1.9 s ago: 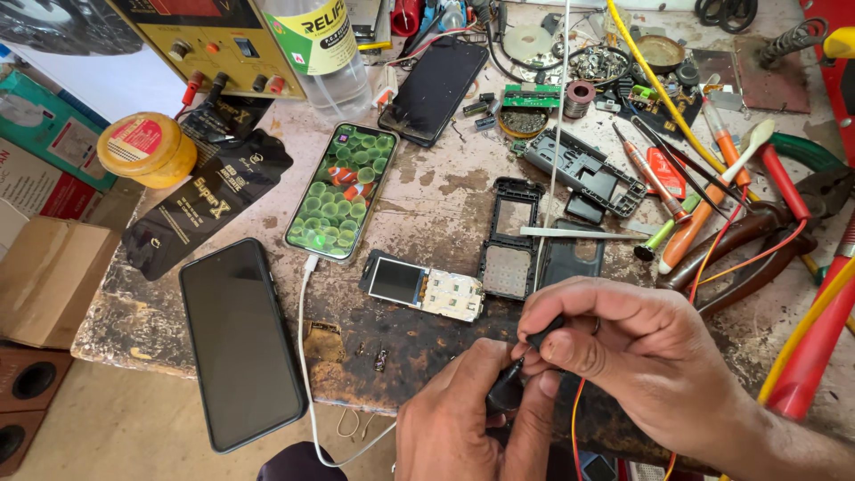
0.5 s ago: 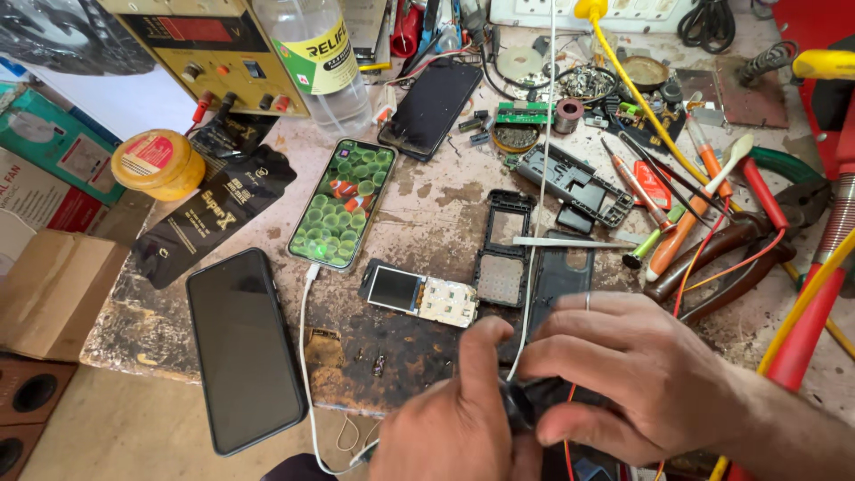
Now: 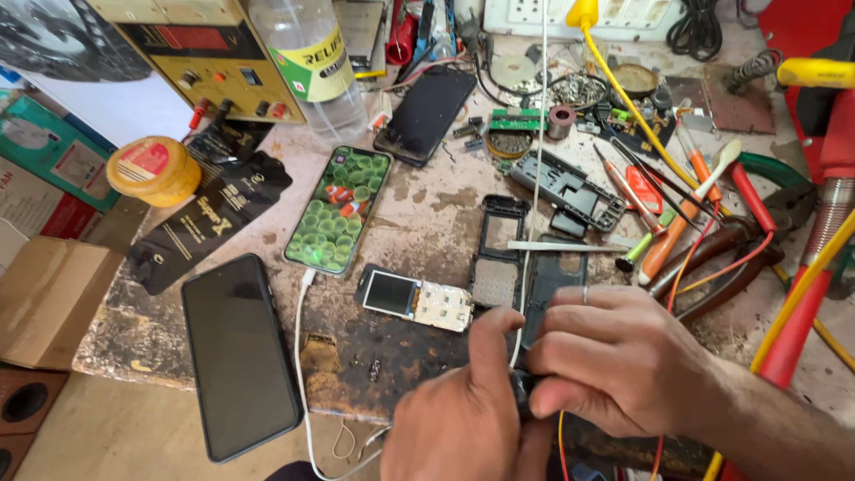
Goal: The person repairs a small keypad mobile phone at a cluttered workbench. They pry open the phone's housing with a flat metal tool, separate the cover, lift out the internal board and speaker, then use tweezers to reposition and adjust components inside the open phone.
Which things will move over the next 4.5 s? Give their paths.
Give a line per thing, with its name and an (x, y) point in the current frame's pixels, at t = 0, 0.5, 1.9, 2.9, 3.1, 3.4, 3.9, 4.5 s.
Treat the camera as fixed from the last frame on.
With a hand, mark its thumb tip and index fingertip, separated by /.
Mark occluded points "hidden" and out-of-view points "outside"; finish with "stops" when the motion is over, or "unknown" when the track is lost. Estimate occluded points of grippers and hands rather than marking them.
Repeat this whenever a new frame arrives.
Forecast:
phone circuit board with screen and speaker: (415, 299) (415, 299) (425, 306) (486, 251) (492, 248) (515, 228) (504, 245) (497, 283)
black keypad phone front housing: (498, 251) (498, 251) (498, 251) (498, 251) (498, 251) (482, 228) (478, 210) (461, 256)
small black plastic cover piece: (522, 393) (595, 276) (554, 316) (501, 297) (502, 290) (530, 265) (525, 286) (521, 323)
left hand: (536, 424)/(499, 315) (534, 356)/(548, 306) (423, 334)/(400, 233) (483, 242)/(459, 222) (429, 232)/(443, 229) (467, 247)/(460, 237) (495, 274)/(487, 253) (496, 334)/(463, 260)
right hand: (527, 414)/(551, 372) (628, 250)/(633, 255) (516, 327)/(508, 292) (522, 300)/(516, 272) (522, 293)/(523, 270) (530, 279)/(506, 251) (531, 297)/(515, 248) (535, 327)/(516, 265)

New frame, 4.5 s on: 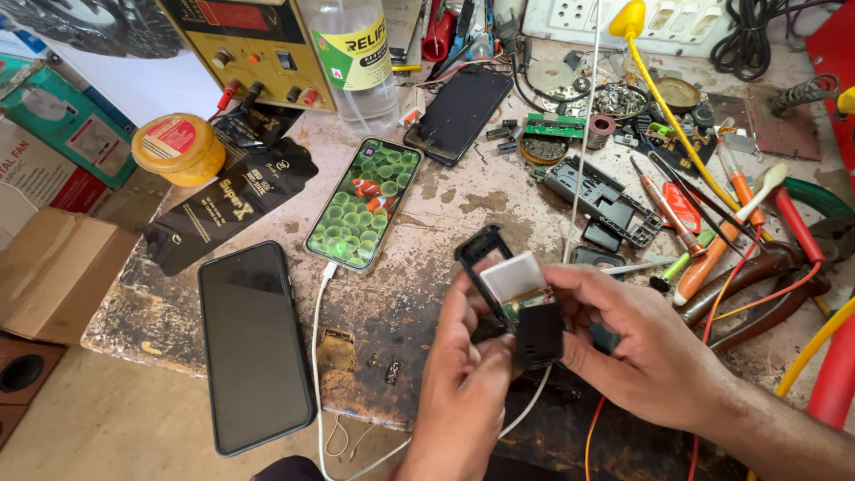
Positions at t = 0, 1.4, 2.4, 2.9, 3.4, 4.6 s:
phone circuit board with screen and speaker: (518, 291) (516, 308) (518, 317) stops
black keypad phone front housing: (484, 261) (496, 281) (494, 298) (494, 300) (495, 303) (488, 298)
left hand: (510, 344)/(481, 265) (492, 315)/(522, 298) (498, 321)/(483, 268) (501, 326)/(494, 284) (490, 314)/(494, 296) (498, 320)/(481, 288)
right hand: (553, 340)/(538, 275) (571, 331)/(539, 294) (564, 318)/(540, 293) (567, 327)/(539, 293) (570, 323)/(542, 291) (567, 317)/(548, 286)

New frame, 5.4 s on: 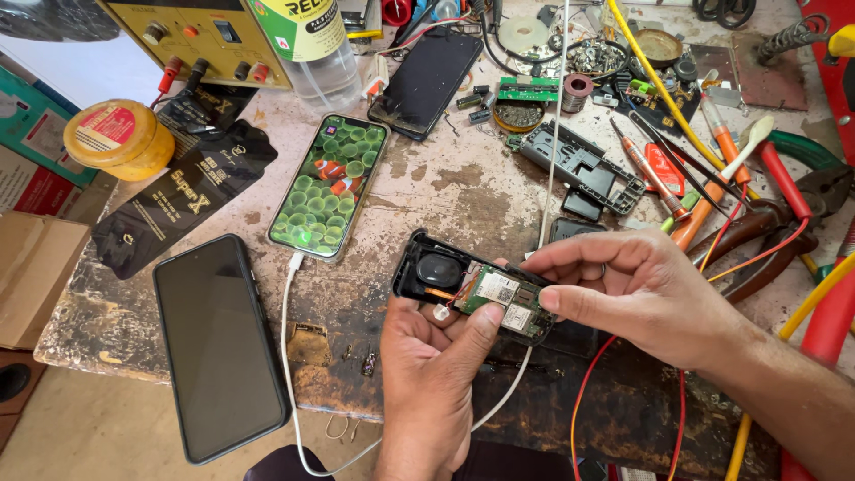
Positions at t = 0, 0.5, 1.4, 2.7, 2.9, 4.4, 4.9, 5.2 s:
phone circuit board with screen and speaker: (505, 299) (516, 308) (530, 323) (540, 323) (542, 311) (548, 312) (553, 312) (555, 315)
black keypad phone front housing: (468, 285) (481, 292) (498, 301) (510, 298) (520, 287) (523, 289) stops
left hand: (498, 312)/(467, 270) (508, 317)/(449, 245) (521, 328)/(422, 236) (536, 348)/(423, 241) (524, 325)/(430, 237) (528, 325)/(516, 311) (519, 315)/(515, 317) (513, 318)/(514, 325)
right hand: (556, 298)/(528, 267) (551, 296)/(532, 273) (557, 300)/(552, 282) (555, 309)/(538, 295) (559, 290)/(535, 279) (560, 293)/(532, 283) (567, 290)/(538, 283) (568, 284)/(534, 289)

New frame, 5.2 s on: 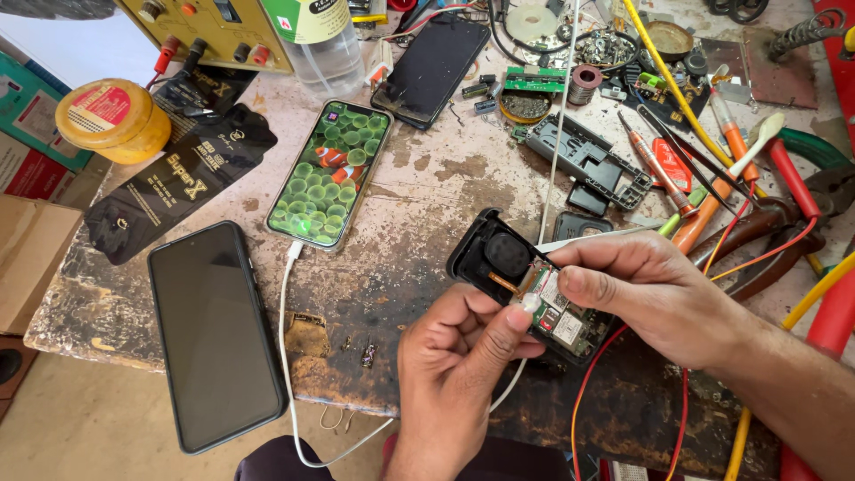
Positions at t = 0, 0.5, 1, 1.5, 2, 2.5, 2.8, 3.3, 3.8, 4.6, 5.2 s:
phone circuit board with screen and speaker: (556, 310) (553, 307) (537, 285) (525, 283) (526, 267) (511, 273) (508, 280) (515, 265) (513, 276) (521, 288) (506, 276)
black keypad phone front housing: (526, 286) (524, 286) (508, 266) (494, 266) (500, 249) (484, 249) (479, 256) (486, 239) (482, 253) (502, 264) (481, 255)
left hand: (513, 312)/(514, 319) (514, 306)/(507, 319) (520, 303)/(503, 294) (512, 289)/(494, 273) (538, 301)/(534, 317) (516, 300)/(526, 291) (515, 309)/(527, 293) (512, 294)/(507, 284) (506, 288)/(496, 274) (525, 297)/(509, 264) (509, 284)/(491, 254)
right hand: (569, 280)/(534, 284) (567, 282)/(536, 279) (562, 294)/(537, 262) (560, 288)/(531, 266) (569, 276)/(539, 252) (569, 294)/(532, 253) (569, 292)/(529, 260) (568, 292)/(539, 249) (559, 298)/(538, 259) (560, 288)/(536, 256) (575, 285)/(547, 262)

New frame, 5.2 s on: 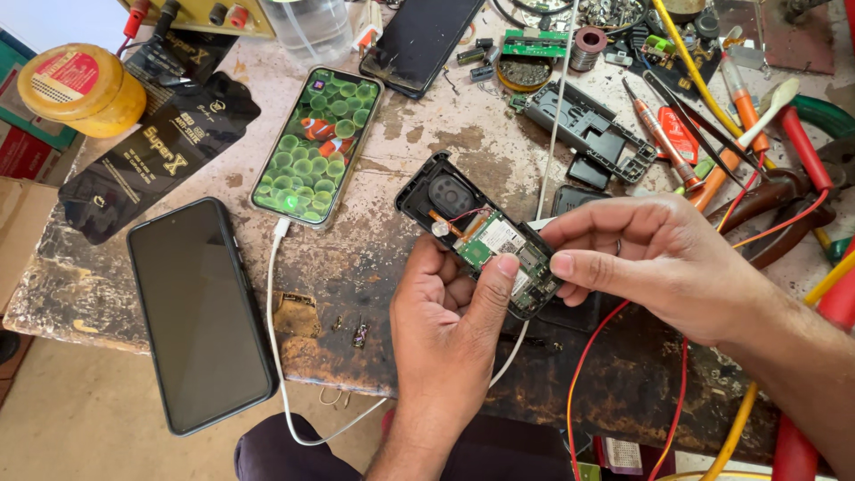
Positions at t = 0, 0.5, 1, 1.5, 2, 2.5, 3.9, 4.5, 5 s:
phone circuit board with screen and speaker: (502, 254) (495, 257) (493, 257) (488, 263) (522, 273) (547, 331) stops
black keypad phone front housing: (477, 232) (466, 233) (466, 236) (461, 243) (493, 253) (537, 302) (535, 303) (539, 304) (535, 297)
left hand: (506, 262)/(487, 231) (521, 300)/(464, 224) (521, 303)/(458, 224) (519, 304)/(455, 226) (507, 281)/(495, 241) (528, 332)/(534, 271) (515, 279)/(534, 261) (508, 279)/(527, 265) (493, 271)/(518, 270)
right hand: (573, 263)/(545, 240) (562, 261)/(538, 235) (558, 259)/(534, 235) (556, 264)/(533, 240) (567, 249)/(549, 217) (539, 317)/(529, 249) (574, 256)/(556, 223) (563, 280)/(549, 226) (552, 295)/(540, 224)

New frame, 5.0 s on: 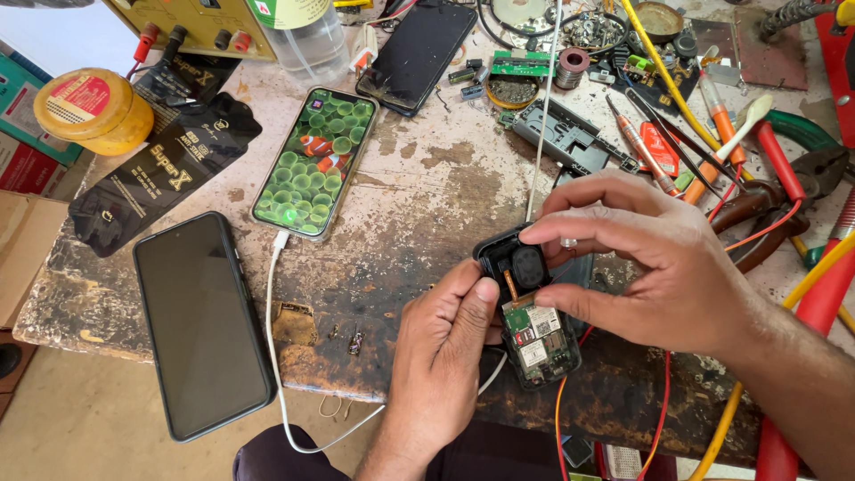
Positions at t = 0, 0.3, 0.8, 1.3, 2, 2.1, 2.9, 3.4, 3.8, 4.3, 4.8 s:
phone circuit board with screen and speaker: (537, 337) (539, 348) (542, 349) (531, 351) (527, 354) (526, 357) (533, 343) (533, 345) (533, 347) (533, 346) (531, 354)
black keypad phone front housing: (526, 306) (530, 317) (532, 317) (524, 317) (523, 322) (522, 324) (522, 312) (524, 315) stops
left hand: (486, 280)/(510, 280) (492, 294)/(516, 269) (505, 313)/(511, 235) (501, 291)/(519, 258) (501, 298)/(518, 247) (504, 297)/(520, 249) (515, 318)/(484, 221) (518, 320)/(486, 221) (522, 322)/(492, 221) (502, 306)/(497, 224) (515, 293)/(520, 249)
right hand: (544, 304)/(530, 235) (548, 299)/(539, 237) (554, 301)/(544, 235) (545, 307)/(533, 245) (563, 282)/(544, 253) (563, 280)/(547, 255) (553, 299)/(533, 244) (551, 297)/(536, 239) (554, 296)/(552, 239) (553, 296)/(546, 238) (551, 297)/(536, 246)

